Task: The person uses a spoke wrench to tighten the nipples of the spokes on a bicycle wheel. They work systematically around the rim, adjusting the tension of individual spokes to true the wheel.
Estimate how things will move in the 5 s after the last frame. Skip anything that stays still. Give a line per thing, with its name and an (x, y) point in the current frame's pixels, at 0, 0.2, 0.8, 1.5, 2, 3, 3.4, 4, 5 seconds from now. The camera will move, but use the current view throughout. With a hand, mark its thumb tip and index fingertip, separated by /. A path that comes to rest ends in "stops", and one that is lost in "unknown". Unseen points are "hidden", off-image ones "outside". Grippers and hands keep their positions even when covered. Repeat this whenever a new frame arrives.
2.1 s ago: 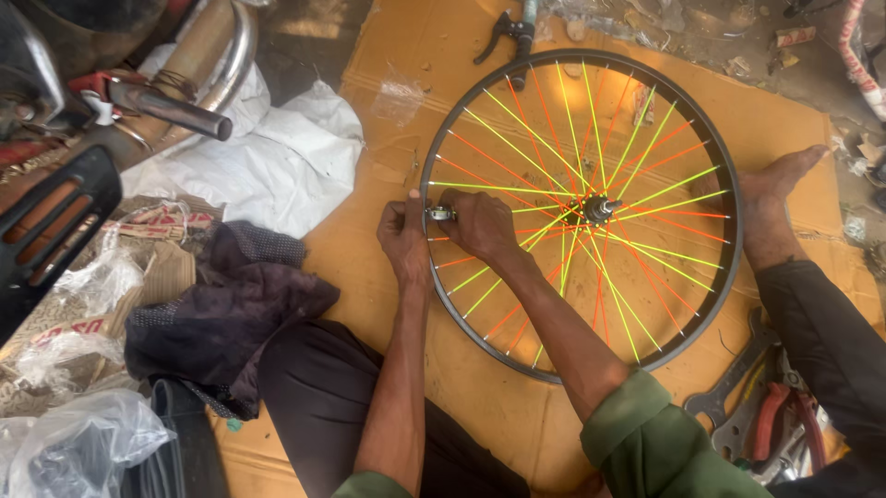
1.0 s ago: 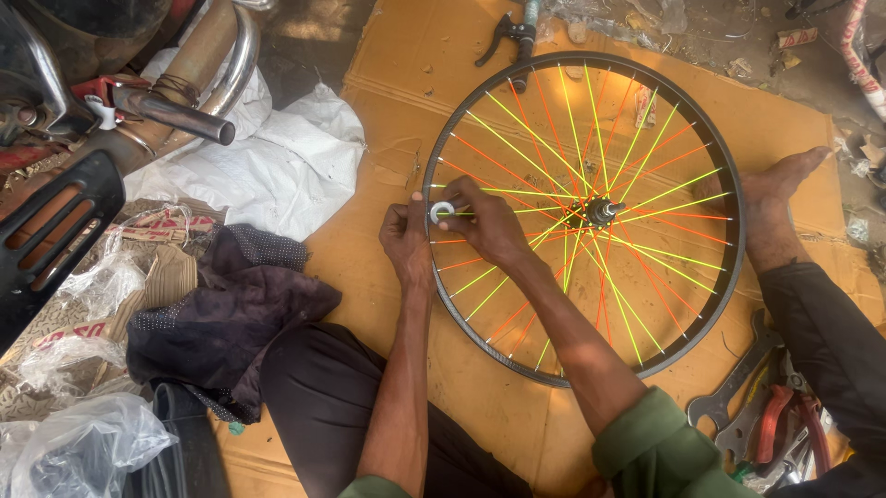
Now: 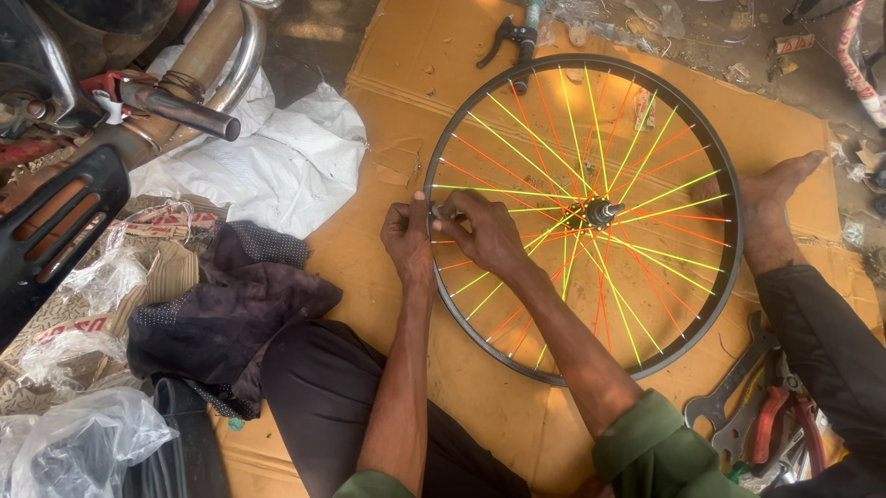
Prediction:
round metal spoke wrench: (439, 213) (450, 210) (448, 206) (441, 192) (443, 197) (442, 217) stops
left hand: (416, 193)/(420, 222) (415, 193)/(420, 220) (421, 192)/(435, 192) (418, 195)/(431, 191) (420, 196)/(432, 191) (416, 192)/(418, 223) stops
right hand: (436, 223)/(451, 216) (447, 224)/(452, 204) (444, 215)/(457, 205) (436, 197)/(449, 191) (436, 202)/(454, 192) (445, 232)/(436, 206) (436, 228)/(445, 214) (440, 230)/(445, 212) (437, 236)/(447, 222)

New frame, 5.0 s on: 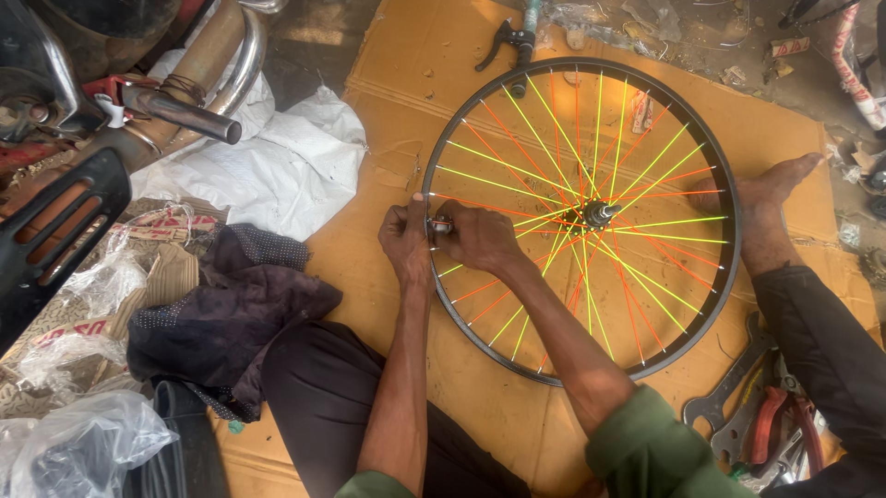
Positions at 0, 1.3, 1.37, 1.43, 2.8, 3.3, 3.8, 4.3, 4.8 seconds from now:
round metal spoke wrench: (440, 225) (449, 200) (441, 196) (447, 195) (441, 218) (442, 222) (441, 220) (438, 220) (466, 198)
left hand: (415, 196)/(414, 229) (419, 197)/(430, 194) (419, 197)/(428, 194) (419, 197)/(427, 193) (414, 195)/(417, 226) (415, 194)/(413, 227) (413, 196)/(414, 227) (414, 193)/(414, 226) (419, 193)/(433, 195)
right hand: (436, 239)/(446, 224) (451, 205)/(452, 188) (447, 201)/(448, 183) (444, 202)/(447, 182) (448, 209)/(455, 214) (438, 234)/(450, 227) (444, 240)/(448, 216) (440, 234)/(450, 224) (459, 201)/(463, 186)

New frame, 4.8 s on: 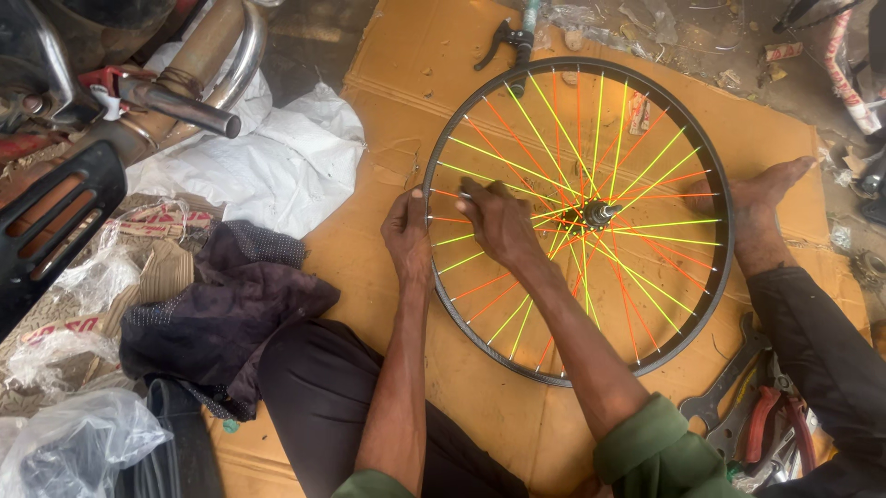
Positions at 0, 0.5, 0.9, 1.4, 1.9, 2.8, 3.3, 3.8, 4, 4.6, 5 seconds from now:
round metal spoke wrench: (464, 196) (443, 196) (435, 196) (466, 185) (443, 188) stops
right hand: (457, 200)/(461, 185) (435, 208)/(455, 194) (441, 206)/(442, 199) (467, 197)/(467, 170) (450, 190)/(462, 183) (444, 209)/(454, 188) (433, 191)/(437, 185) (440, 197)/(465, 175) (436, 204)/(453, 193) (435, 194)/(457, 184) (438, 208)/(456, 186)

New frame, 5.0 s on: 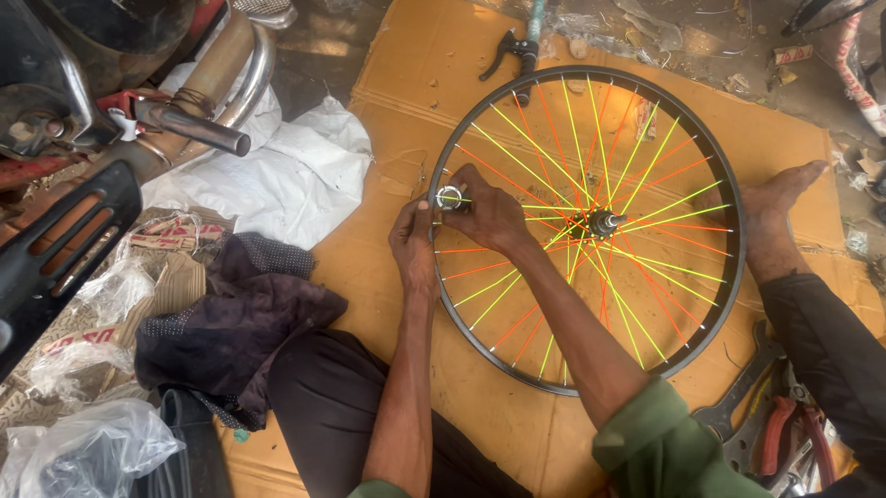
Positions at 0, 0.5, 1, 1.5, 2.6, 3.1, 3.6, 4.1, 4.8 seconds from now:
round metal spoke wrench: (448, 198) (471, 196) (453, 195) (445, 220) stops
left hand: (423, 204)/(434, 199) (423, 205)/(430, 211) (413, 203)/(420, 228) stops
right hand: (445, 217)/(463, 195) (449, 193)/(463, 196) (456, 211)/(457, 193) (447, 234)/(446, 217) (443, 235)/(441, 209) (443, 238)/(461, 215) (442, 235)/(450, 217) (441, 232)/(449, 216) (441, 229)/(453, 225)

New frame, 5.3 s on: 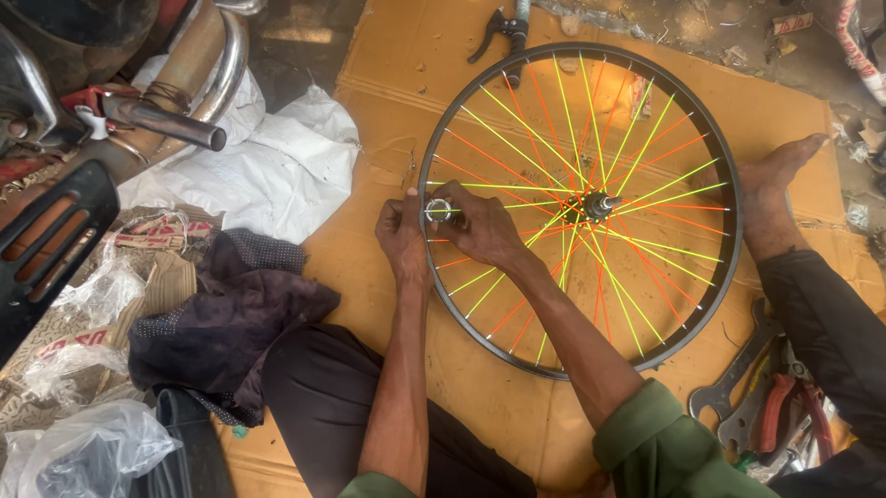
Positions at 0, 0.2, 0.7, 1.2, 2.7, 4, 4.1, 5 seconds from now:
round metal spoke wrench: (438, 210) (435, 210) (456, 242) (439, 190) (440, 189) (441, 195) (444, 189) (449, 214)
left hand: (410, 192)/(415, 217) (409, 192)/(415, 216) (410, 189)/(417, 216) (416, 188)/(427, 183) (417, 188)/(425, 187) stops
right hand: (434, 227)/(443, 207) (431, 228)/(445, 219) (455, 251)/(453, 229) (431, 210)/(454, 190) (441, 204)/(449, 189) (437, 207)/(450, 196) (438, 206)/(449, 192) (456, 230)/(446, 206)

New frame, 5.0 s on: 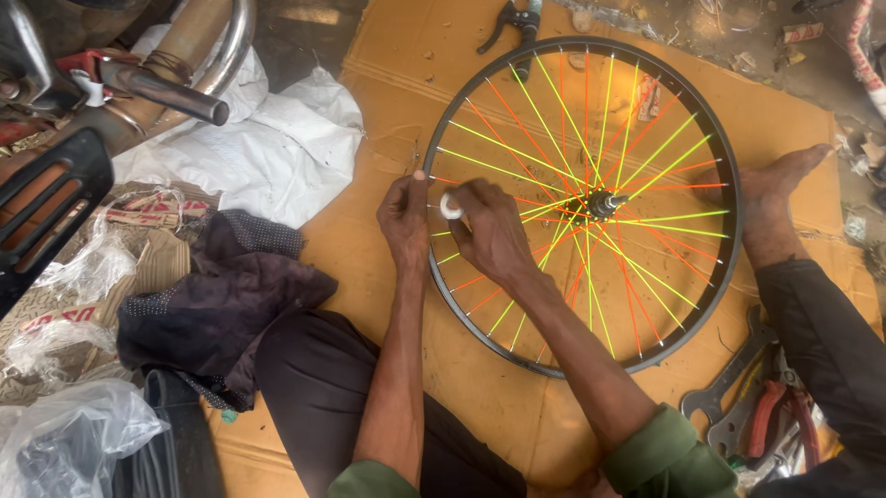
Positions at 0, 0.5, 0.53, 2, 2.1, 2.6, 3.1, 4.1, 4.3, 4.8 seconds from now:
round metal spoke wrench: (450, 206) (448, 186) (445, 183) (439, 183) (442, 185) (441, 189) (438, 189) (441, 211) stops
left hand: (417, 175)/(429, 184) (427, 174)/(431, 164) (424, 175)/(430, 168) (416, 179)/(423, 183) (417, 179)/(426, 186) (415, 180)/(425, 185) (415, 180)/(425, 187) (411, 176)/(408, 219) stops
right hand: (456, 222)/(448, 197) (446, 189)/(452, 185) (444, 193)/(450, 185) (437, 189)/(441, 181) (437, 194)/(447, 172) (436, 199)/(445, 188) (430, 195)/(446, 190) (442, 218)/(447, 201) (435, 233)/(445, 209) (437, 222)/(441, 209)

